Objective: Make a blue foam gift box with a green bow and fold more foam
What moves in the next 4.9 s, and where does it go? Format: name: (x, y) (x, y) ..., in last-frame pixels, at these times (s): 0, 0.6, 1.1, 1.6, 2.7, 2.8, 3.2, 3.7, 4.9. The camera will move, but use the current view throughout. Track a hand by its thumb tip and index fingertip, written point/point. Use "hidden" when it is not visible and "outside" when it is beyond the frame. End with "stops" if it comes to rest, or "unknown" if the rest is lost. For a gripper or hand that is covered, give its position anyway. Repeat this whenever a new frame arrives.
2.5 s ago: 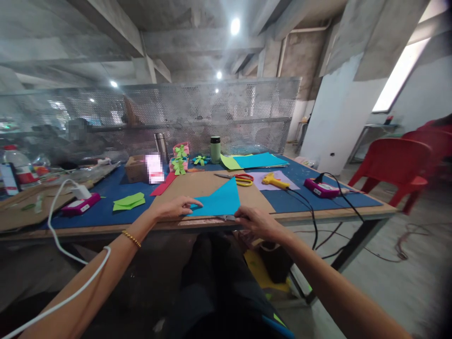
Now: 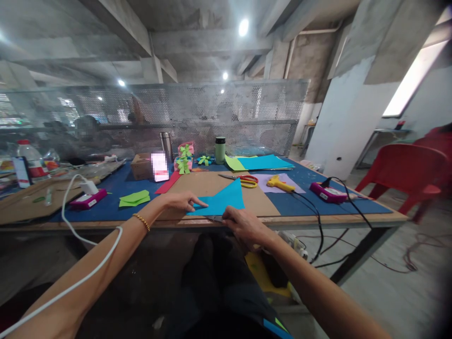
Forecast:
silver craft knife: (218, 220) (216, 221) (214, 219) (212, 219) (207, 220) (207, 220) (206, 221) (207, 220) (221, 221)
right hand: (225, 222)/(224, 220) (222, 221)/(221, 218) (219, 219)/(216, 216) (218, 220)/(215, 216) (211, 221)/(209, 217) (213, 221)/(210, 218) (211, 221)/(208, 217) (213, 221)/(209, 218) (232, 221)/(225, 217)

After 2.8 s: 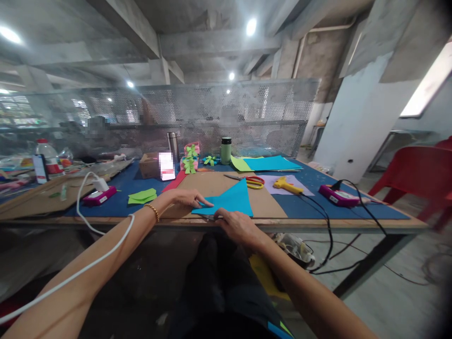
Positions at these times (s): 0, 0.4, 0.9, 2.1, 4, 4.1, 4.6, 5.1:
blue foam sheet: (233, 200) (233, 200) (233, 200) (232, 201) (223, 183) (230, 176) (230, 172) (225, 186)
silver craft knife: (213, 219) (212, 220) (213, 220) (227, 221) (292, 202) stops
left hand: (200, 209)/(211, 208) (201, 213)/(211, 209) (200, 214)/(211, 209) (203, 214)/(212, 209) (148, 193)/(147, 194) (166, 184)/(164, 182) (215, 162)/(209, 159) (211, 185)/(204, 189)
right hand: (218, 220)/(215, 217) (216, 221)/(214, 217) (218, 221)/(215, 218) (238, 222)/(231, 217) (247, 177)/(246, 183) (249, 172)/(249, 182) (247, 175)/(244, 179) (241, 181)/(242, 185)

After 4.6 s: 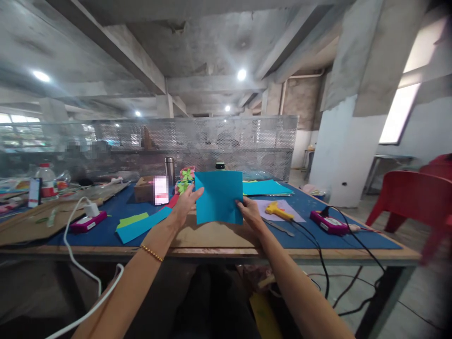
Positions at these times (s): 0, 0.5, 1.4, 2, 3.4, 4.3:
blue foam sheet: (219, 198) (214, 212) (212, 215) (217, 230) (213, 222) (213, 220)
left hand: (203, 188)/(199, 185) (201, 210)/(194, 214) (196, 210)/(191, 216) (214, 224)/(213, 213) (192, 226)/(179, 235) (191, 216)/(190, 217)
right hand: (235, 201)/(233, 204) (230, 207)/(231, 211) (232, 204)/(235, 211) (232, 214)/(227, 207) (234, 229)/(236, 228) (231, 218)/(238, 214)

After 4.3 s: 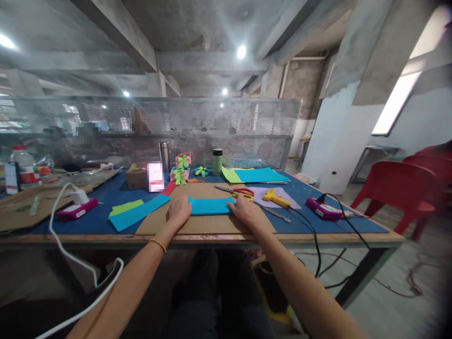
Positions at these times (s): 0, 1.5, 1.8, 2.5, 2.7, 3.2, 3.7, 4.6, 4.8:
right hand: (230, 204)/(237, 200) (228, 205)/(226, 201) (227, 203)/(226, 200) (233, 200)/(237, 206) (234, 200)/(239, 207) (233, 200)/(240, 207) (232, 201)/(237, 204) (234, 201)/(241, 207) (234, 200)/(242, 207)

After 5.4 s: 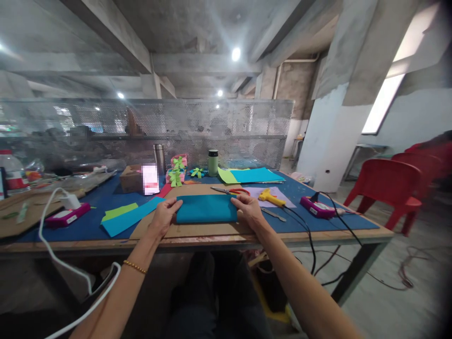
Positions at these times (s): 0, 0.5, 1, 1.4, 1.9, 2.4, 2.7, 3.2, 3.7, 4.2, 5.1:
blue foam sheet: (206, 209) (208, 201) (210, 216) (212, 216) (210, 216) (210, 216) (210, 215) (211, 216) stops
left hand: (184, 202)/(180, 206) (183, 203)/(186, 203) (179, 223)/(187, 226) (204, 218)/(202, 217) (207, 219)/(202, 208) (208, 220)/(188, 218) (209, 220)/(204, 204) (204, 222)/(205, 210) (206, 223)/(204, 212) stops
right hand: (231, 199)/(238, 206) (232, 202)/(232, 206) (235, 223)/(231, 224) (223, 216)/(228, 219) (215, 217)/(224, 215) (216, 217)/(228, 219) (216, 217)/(229, 219) (215, 218)/(229, 219) (202, 218)/(201, 216) (208, 217)/(204, 215) (233, 212)/(241, 213)

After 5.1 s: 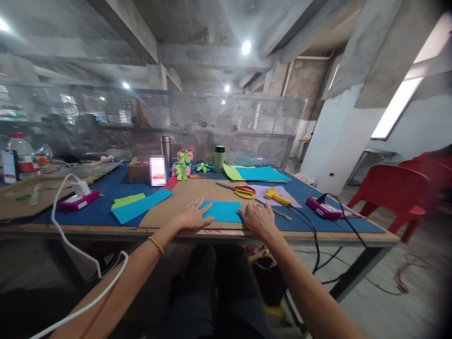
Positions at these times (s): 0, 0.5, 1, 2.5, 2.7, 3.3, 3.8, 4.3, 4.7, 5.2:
left hand: (215, 218)/(211, 204) (221, 214)/(209, 202) (219, 208)/(213, 205) (209, 206)/(193, 198) (223, 215)/(212, 204) (212, 216)/(210, 205) (200, 215)/(193, 203) (200, 216)/(197, 203) (233, 223)/(235, 215) (226, 222)/(224, 218)
right hand: (239, 208)/(247, 209) (221, 212)/(222, 206) (220, 210)/(222, 204) (221, 211)/(221, 207) (221, 212)/(222, 207) (214, 208)/(211, 205) (229, 210)/(228, 205) (251, 205)/(248, 201) (251, 204)/(244, 205) (248, 207)/(239, 208)

